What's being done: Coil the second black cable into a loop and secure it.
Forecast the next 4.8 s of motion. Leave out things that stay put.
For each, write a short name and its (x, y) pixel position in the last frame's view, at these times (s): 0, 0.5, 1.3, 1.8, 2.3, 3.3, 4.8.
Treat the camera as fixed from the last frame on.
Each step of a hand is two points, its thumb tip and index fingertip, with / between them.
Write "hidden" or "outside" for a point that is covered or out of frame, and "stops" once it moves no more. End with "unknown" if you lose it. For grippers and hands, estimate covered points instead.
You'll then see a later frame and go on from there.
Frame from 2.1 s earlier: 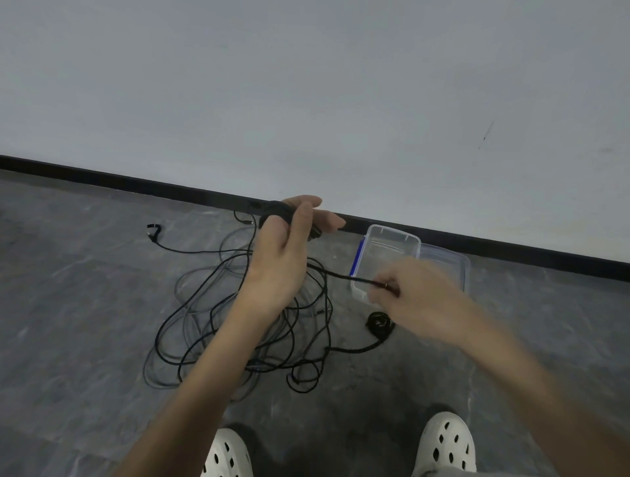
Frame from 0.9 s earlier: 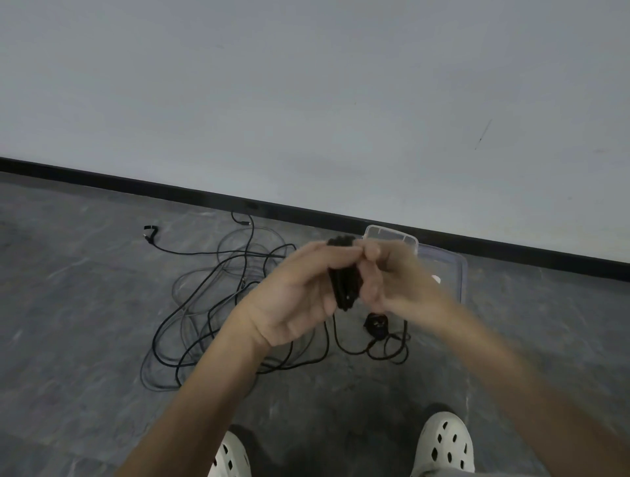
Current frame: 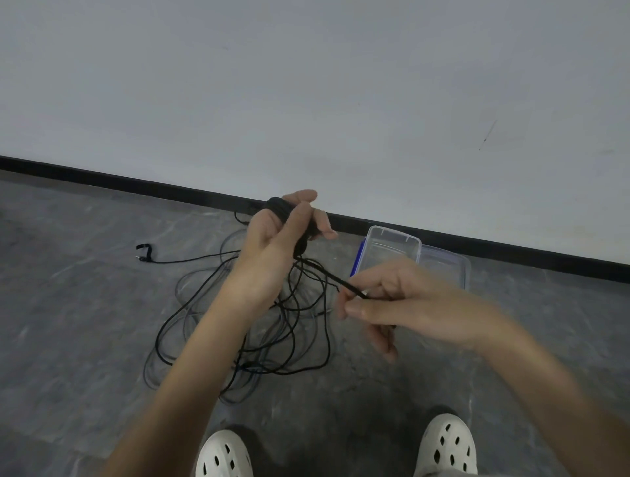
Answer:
long black cable with strap: (293, 226) (340, 280) (303, 230) (267, 224) (344, 286) (307, 251) (329, 257)
left hand: (308, 203)/(328, 201) (364, 242)/(355, 313) (292, 188)/(321, 195) (248, 183)/(276, 187) (374, 261)/(368, 311) (294, 197)/(305, 214) (329, 203)/(358, 239)
right hand: (345, 305)/(341, 320) (385, 259)/(374, 278) (327, 285)/(325, 306) (333, 305)/(336, 327) (366, 262)/(359, 273) (364, 242)/(346, 251) (345, 249)/(341, 276)

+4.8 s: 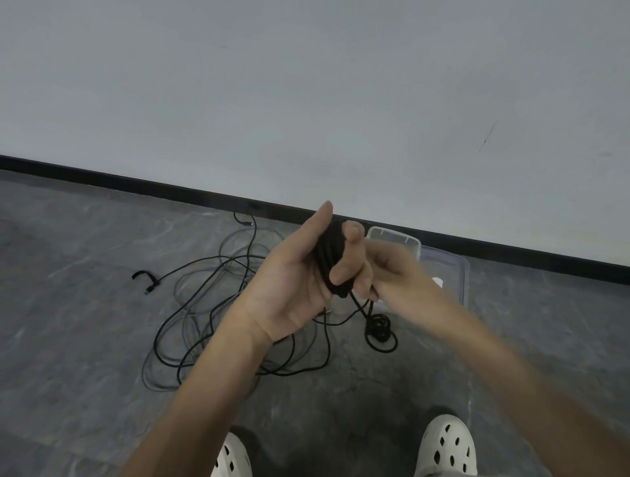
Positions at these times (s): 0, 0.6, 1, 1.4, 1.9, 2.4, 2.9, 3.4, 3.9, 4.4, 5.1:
long black cable with strap: (333, 258) (290, 227) (308, 249) (342, 282) (333, 270) (323, 261) (322, 249) (323, 263) (304, 252) (329, 257) (314, 241)
left hand: (333, 204)/(364, 240) (265, 186)/(303, 187) (334, 234)/(330, 283) (377, 270)/(350, 320) (364, 249)/(343, 310) (348, 246)/(337, 293) (348, 237)/(345, 280) (343, 226)/(346, 254) (318, 207)/(321, 236) (359, 237)/(343, 288) (329, 219)/(336, 256)
right hand: (348, 250)/(344, 276) (352, 310)/(356, 323) (370, 286)/(343, 272) (381, 267)/(359, 258) (393, 253)/(378, 250) (451, 222)/(424, 212) (401, 260)/(375, 244) (343, 290)/(348, 272) (350, 261)/(350, 243) (377, 258)/(376, 210) (377, 228)/(384, 212)

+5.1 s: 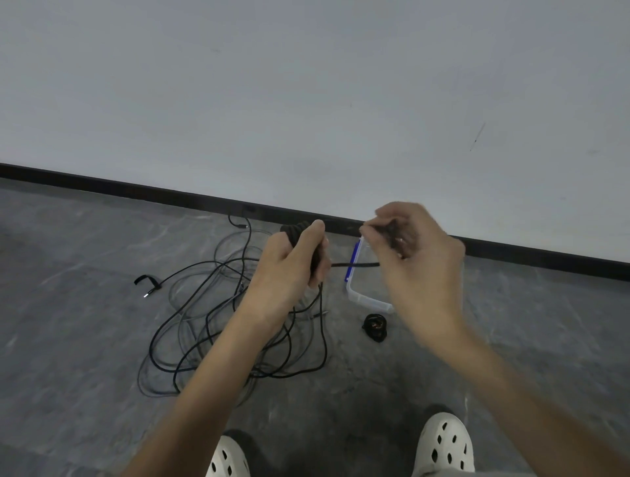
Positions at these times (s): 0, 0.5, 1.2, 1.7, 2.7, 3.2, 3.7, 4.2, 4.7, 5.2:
long black cable with strap: (305, 243) (313, 252) (362, 294) (363, 291) (303, 252) (313, 252) (264, 233) (290, 246) (295, 245) (315, 249)
left hand: (320, 221)/(328, 258) (334, 230)/(339, 267) (388, 269)/(383, 313) (386, 269)/(382, 306) (314, 214)/(318, 236) (313, 211)/(315, 231) (249, 190)/(262, 201) (277, 196)/(283, 197) (284, 201)/(289, 204) (306, 207)/(311, 212)
right hand: (368, 230)/(374, 213) (402, 209)/(392, 206) (384, 217)/(368, 208) (385, 220)/(376, 243) (438, 202)/(419, 210) (330, 275)/(339, 252) (317, 271)/(321, 284) (333, 281)/(305, 258) (387, 235)/(369, 220) (300, 298)/(302, 221)

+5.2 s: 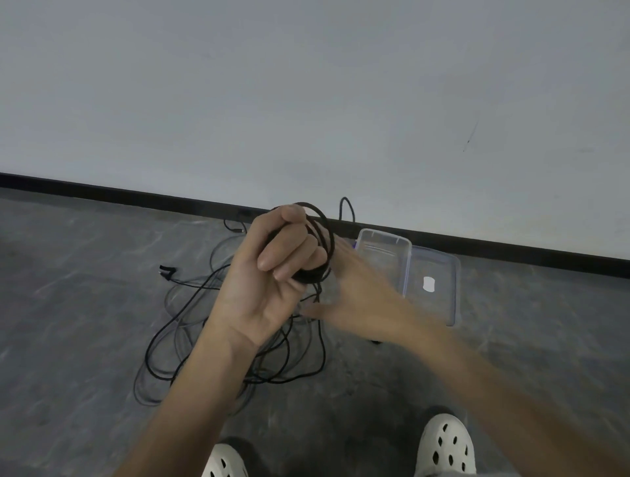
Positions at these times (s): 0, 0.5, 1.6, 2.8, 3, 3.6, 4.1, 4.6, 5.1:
long black cable with strap: (309, 254) (279, 243) (278, 244) (349, 295) (347, 295) (337, 277) (338, 284) (292, 245) (258, 231)
left hand: (299, 212)/(304, 217) (258, 200)/(257, 204) (262, 200)/(266, 205) (378, 280)/(368, 321) (377, 288)/(399, 299) (367, 287)/(376, 300) (358, 245)/(356, 281) (303, 219)/(314, 206) (279, 215)/(268, 190)
right hand: (296, 304)/(296, 226) (307, 273)/(299, 273) (344, 276)/(323, 273) (356, 245)/(352, 248) (359, 247)/(350, 260) (356, 257)/(334, 247) (364, 240)/(348, 256) (320, 330)/(321, 333) (339, 291)/(338, 304)

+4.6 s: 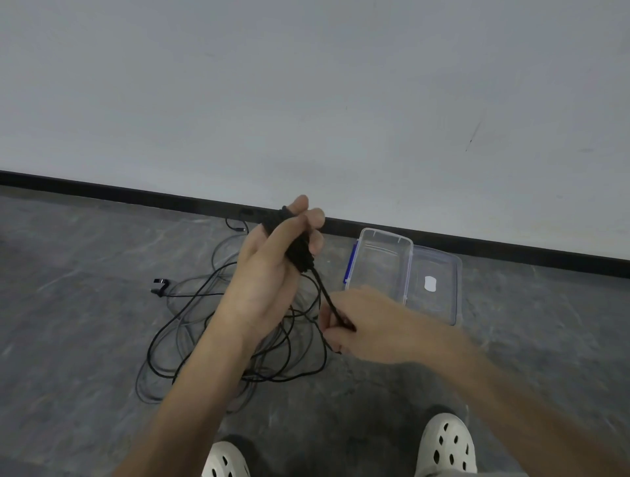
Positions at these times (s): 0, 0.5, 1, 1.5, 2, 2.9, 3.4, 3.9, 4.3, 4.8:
long black cable with strap: (295, 244) (261, 230) (239, 223) (240, 219) (317, 263) (349, 290) (375, 308) (319, 260) (278, 244) (302, 249)
left hand: (306, 218)/(317, 204) (282, 214)/(271, 189) (262, 203)/(262, 191) (265, 215)/(262, 190) (339, 260)/(351, 277) (368, 266)/(397, 269) (408, 280)/(433, 305) (344, 240)/(370, 220) (304, 242)/(308, 209) (327, 258)/(349, 253)
right hand: (323, 329)/(323, 332) (341, 289)/(340, 303) (380, 289)/(359, 267) (356, 312)/(348, 332) (369, 223)/(379, 265) (394, 202)/(382, 227) (382, 209)/(376, 240) (345, 267)/(333, 282) (310, 304)/(322, 331) (335, 280)/(322, 293)

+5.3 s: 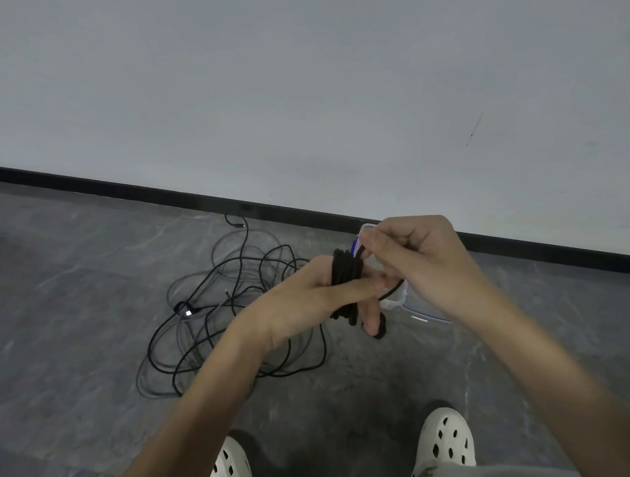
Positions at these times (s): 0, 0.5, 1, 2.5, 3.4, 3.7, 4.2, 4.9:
long black cable with strap: (345, 283) (331, 272) (284, 232) (345, 280) (269, 228) (320, 262) (346, 280) (298, 241)
left hand: (386, 278)/(383, 316) (352, 242)/(377, 272) (287, 199)/(304, 187) (370, 252)/(389, 289) (280, 192)/(311, 212) (336, 224)/(354, 280) (378, 271)/(392, 297) (287, 196)/(320, 207)
right hand: (365, 231)/(356, 254) (349, 236)/(345, 262) (305, 289)/(298, 306) (361, 226)/(353, 244) (316, 278)/(315, 306) (355, 241)/(335, 273) (362, 232)/(358, 234) (320, 273)/(315, 300)

